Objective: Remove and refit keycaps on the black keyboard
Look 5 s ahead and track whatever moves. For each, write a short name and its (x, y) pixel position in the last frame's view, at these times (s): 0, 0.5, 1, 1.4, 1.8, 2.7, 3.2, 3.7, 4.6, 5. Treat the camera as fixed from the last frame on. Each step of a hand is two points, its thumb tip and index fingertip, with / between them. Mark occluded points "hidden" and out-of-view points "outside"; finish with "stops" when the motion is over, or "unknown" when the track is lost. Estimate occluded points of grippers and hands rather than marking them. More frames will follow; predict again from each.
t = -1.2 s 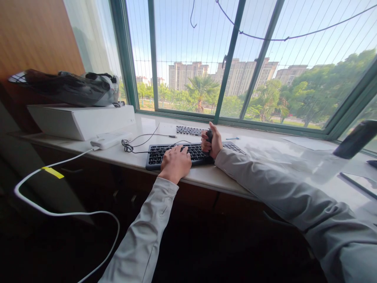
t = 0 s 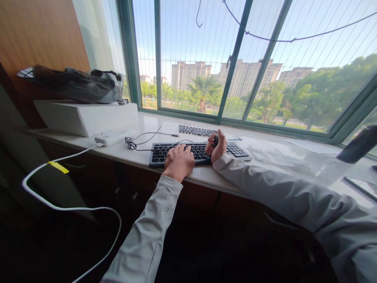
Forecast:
black keyboard: (199, 153) (200, 153) (200, 152) (207, 152) (209, 152) (216, 157) (214, 163) (217, 167) stops
black keycap puller tool: (214, 145) (221, 142) (248, 141) (254, 148) (255, 163) (249, 155) (239, 144) (238, 146) stops
left hand: (192, 152)/(191, 149) (192, 152)/(192, 148) (186, 165)/(188, 145) (195, 165)/(191, 146) (210, 169)/(195, 150) (212, 158)/(198, 155) (213, 135)/(209, 136) (210, 141)/(212, 135) (206, 142)/(209, 137) (206, 142)/(208, 137)
right hand: (220, 128)/(214, 143) (230, 124)/(220, 139) (263, 122)/(253, 136) (265, 133)/(259, 143) (236, 151)/(242, 152) (238, 142)/(239, 144) (241, 127)/(243, 140) (241, 129)/(242, 140) (244, 132)/(243, 142) (243, 134)/(243, 142)

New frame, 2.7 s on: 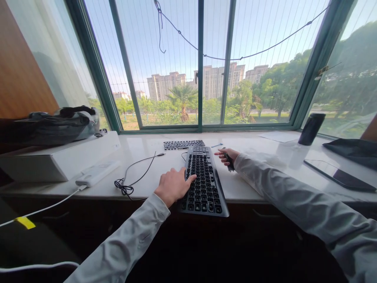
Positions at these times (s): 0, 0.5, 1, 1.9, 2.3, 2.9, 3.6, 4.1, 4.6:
black keyboard: (200, 171) (201, 175) (205, 177) stops
black keycap puller tool: (229, 160) (218, 154) (217, 155) (218, 157) (218, 156) (217, 156) (220, 158) (207, 153) (211, 152)
left hand: (196, 175)/(184, 172) (195, 150)/(192, 149) (194, 154)/(195, 148) (190, 156)/(193, 150) stops
right hand: (218, 151)/(218, 153) (216, 139)/(220, 150) (217, 140)/(219, 150) (220, 142)/(221, 151) (220, 143)/(221, 151) (220, 140)/(221, 151) (222, 144)/(223, 150) (203, 141)/(207, 150) (206, 140)/(211, 148)

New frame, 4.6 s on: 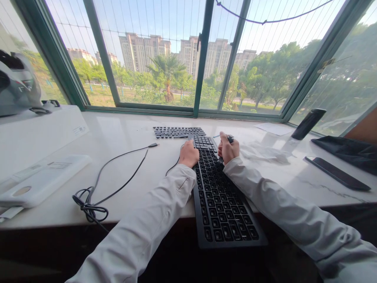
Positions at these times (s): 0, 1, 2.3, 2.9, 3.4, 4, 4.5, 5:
black keycap puller tool: (226, 149) (230, 152) (225, 150) (228, 151) (226, 149) (230, 154) (229, 151) (235, 141)
right hand: (220, 132)/(225, 143) (230, 135)/(233, 144) (222, 132)/(224, 144) (226, 129)/(230, 142) (221, 131)/(225, 143) (232, 136)/(234, 145) (229, 135)/(232, 145) (222, 142)/(226, 147)

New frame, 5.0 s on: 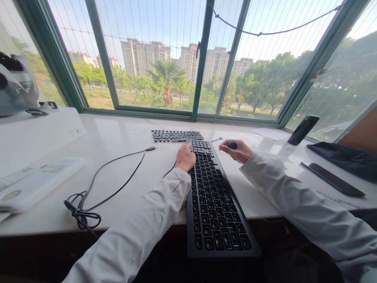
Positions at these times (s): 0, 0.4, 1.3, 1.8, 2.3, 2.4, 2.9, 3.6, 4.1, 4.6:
black keycap puller tool: (232, 145) (225, 159) (224, 162) (221, 164) (222, 166) (222, 166) (230, 147) (223, 154) (221, 155) (219, 155)
right hand: (220, 147)/(223, 151) (217, 170)/(215, 165) (218, 167)/(219, 166) (219, 168)/(218, 166) (221, 167)/(217, 165) (221, 167)/(217, 165) (220, 146)/(220, 152) (223, 135)/(229, 148) (217, 140)/(226, 151) (215, 139)/(224, 147)

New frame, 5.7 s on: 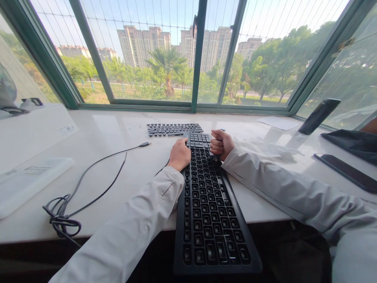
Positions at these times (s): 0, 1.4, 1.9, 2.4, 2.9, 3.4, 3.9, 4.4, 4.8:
black keyboard: (203, 175) (204, 174) (203, 174) (203, 174) (204, 175) (203, 174) (205, 174) (208, 178) (202, 182)
black keycap puller tool: (217, 148) (215, 149) (214, 149) (222, 149) (224, 151) (225, 152) (228, 153) (229, 149) (223, 156)
left hand: (185, 147)/(188, 139) (185, 147)/(189, 139) (185, 147)/(188, 139) (185, 147)/(188, 139) (185, 147)/(188, 139) (185, 147)/(188, 139) (186, 149)/(188, 139) (185, 157)/(185, 138) (176, 166)/(183, 144)
right hand: (211, 131)/(221, 140) (206, 136)/(218, 144) (206, 133)/(216, 139) (217, 132)/(228, 142) (221, 133)/(229, 143) (220, 132)/(227, 145) (229, 130)/(232, 146) (221, 131)/(229, 137) (213, 162)/(220, 164)

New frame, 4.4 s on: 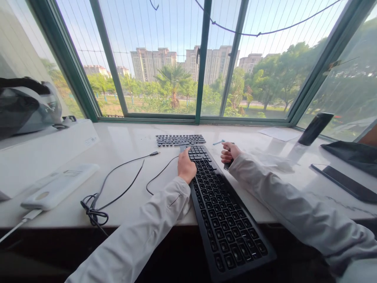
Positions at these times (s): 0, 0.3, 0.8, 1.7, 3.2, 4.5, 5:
black keyboard: (210, 184) (205, 187) (204, 187) (203, 186) (204, 190) stops
black keycap puller tool: (228, 158) (223, 164) (217, 149) (213, 163) stops
left hand: (190, 164)/(190, 148) (182, 173)/(188, 153) unknown
right hand: (221, 142)/(228, 148) (214, 169)/(220, 171) (204, 154)/(214, 157) (209, 144)/(217, 155) (209, 147)/(215, 155) (209, 149)/(216, 156) (207, 145)/(214, 154)

